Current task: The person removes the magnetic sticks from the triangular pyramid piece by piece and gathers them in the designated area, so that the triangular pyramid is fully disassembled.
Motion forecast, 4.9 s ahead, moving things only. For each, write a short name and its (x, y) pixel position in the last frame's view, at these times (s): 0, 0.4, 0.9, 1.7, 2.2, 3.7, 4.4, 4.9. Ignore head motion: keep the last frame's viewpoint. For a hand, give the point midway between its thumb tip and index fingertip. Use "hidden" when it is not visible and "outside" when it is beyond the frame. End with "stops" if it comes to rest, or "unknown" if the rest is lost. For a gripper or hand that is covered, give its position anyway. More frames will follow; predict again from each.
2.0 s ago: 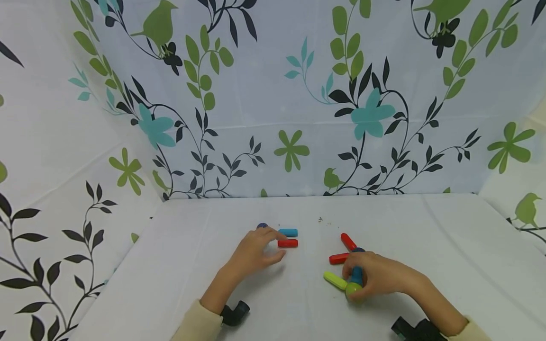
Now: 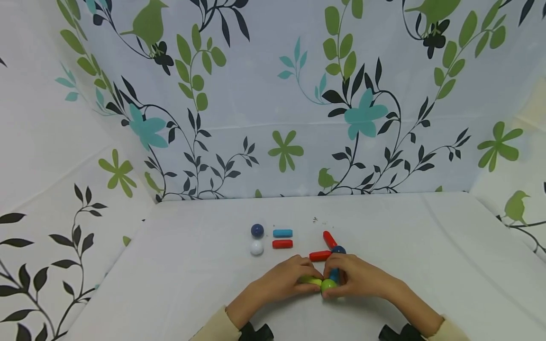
yellow-green magnetic stick: (312, 282) (309, 284) (303, 277) (285, 261) (285, 261) hidden (284, 263) (284, 263)
red magnetic stick: (330, 240) (330, 239) (329, 239) (329, 239) (329, 239) (321, 257) stops
red magnetic stick: (320, 256) (320, 255) (321, 257) (321, 255) (322, 255) (324, 277) stops
green magnetic ball: (329, 288) (329, 288) (329, 288) (333, 288) (333, 288) (356, 306) stops
light blue magnetic stick: (334, 275) (334, 274) (336, 275) (336, 272) (336, 269) (345, 284) stops
dark blue magnetic ball: (339, 252) (339, 252) (338, 252) (339, 250) (339, 252) (337, 263) stops
left hand: (317, 285) (316, 285) (310, 277) (288, 263) (289, 264) (321, 259) stops
right hand: (319, 288) (319, 287) (321, 287) (322, 281) (329, 253) (327, 262) stops

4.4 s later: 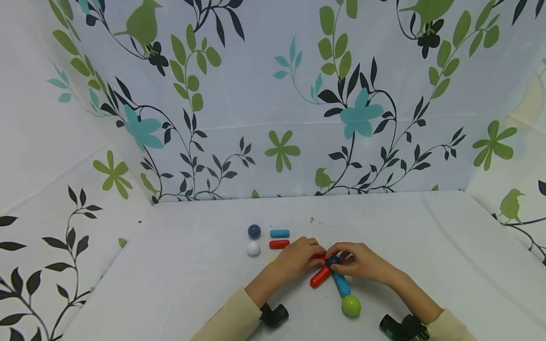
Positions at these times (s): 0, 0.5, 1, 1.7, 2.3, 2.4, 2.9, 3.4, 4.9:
red magnetic stick: (319, 257) (319, 255) (305, 257) (289, 274) (284, 277) (284, 276) (287, 276) hidden hidden
left hand: (321, 258) (318, 256) (306, 258) (290, 275) (286, 278) (286, 277) (299, 272) (319, 272) (318, 266)

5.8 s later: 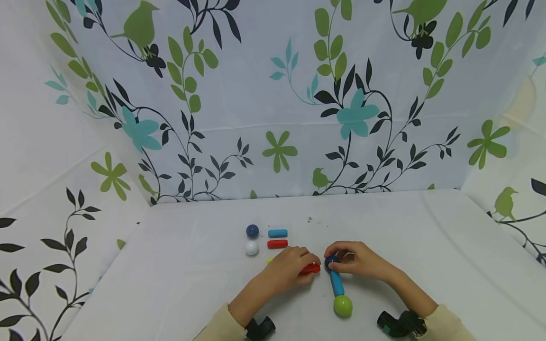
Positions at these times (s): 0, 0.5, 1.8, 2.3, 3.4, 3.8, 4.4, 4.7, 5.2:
red magnetic stick: (311, 269) (294, 276) (278, 292) stops
green magnetic ball: (342, 306) (341, 305) (327, 305) (320, 307) (312, 300) (314, 304) (303, 290) (291, 279) (269, 265)
dark blue magnetic ball: (331, 262) (331, 262) (334, 264) (337, 271) (341, 276) stops
left hand: (311, 268) (296, 276) (282, 292) (295, 288) (312, 301) (314, 305) (303, 292) (291, 281) (270, 268)
right hand: (323, 261) (323, 260) (322, 264) (325, 281) (317, 290) stops

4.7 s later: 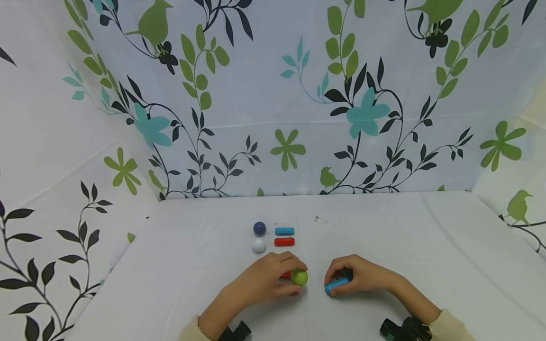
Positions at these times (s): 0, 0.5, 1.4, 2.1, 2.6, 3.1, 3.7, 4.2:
green magnetic ball: (299, 277) (277, 262) (255, 261) stops
light blue magnetic stick: (337, 284) (336, 284) (337, 286) (336, 285) (330, 284) (324, 287) (312, 292) (309, 297)
dark blue magnetic ball: (347, 275) (347, 275) (355, 276) (354, 277) (349, 278) (343, 281) (333, 286) (329, 292)
left hand: (299, 279) (278, 266) (255, 263) (256, 262) (265, 258) (282, 268) (309, 291) (309, 297)
right hand: (325, 287) (324, 288) (339, 283) (344, 282) (338, 282) (332, 283) (323, 289) (319, 295)

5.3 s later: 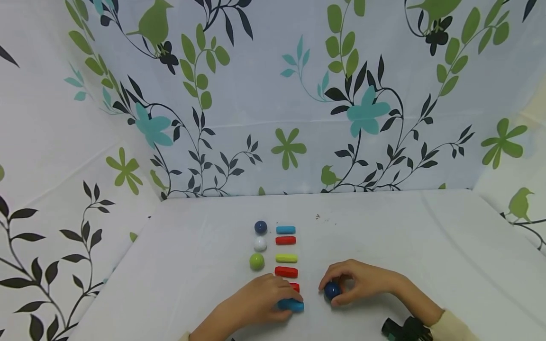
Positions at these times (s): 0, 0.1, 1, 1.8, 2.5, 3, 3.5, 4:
dark blue magnetic ball: (332, 290) (332, 290) (328, 293) (321, 306) (306, 298) (284, 283) (265, 281) (253, 286)
left hand: (292, 307) (292, 308) (296, 305) (319, 308) (303, 301) (280, 284) (262, 281) (250, 287)
right hand: (322, 294) (322, 294) (318, 295) (316, 308) (318, 305) stops

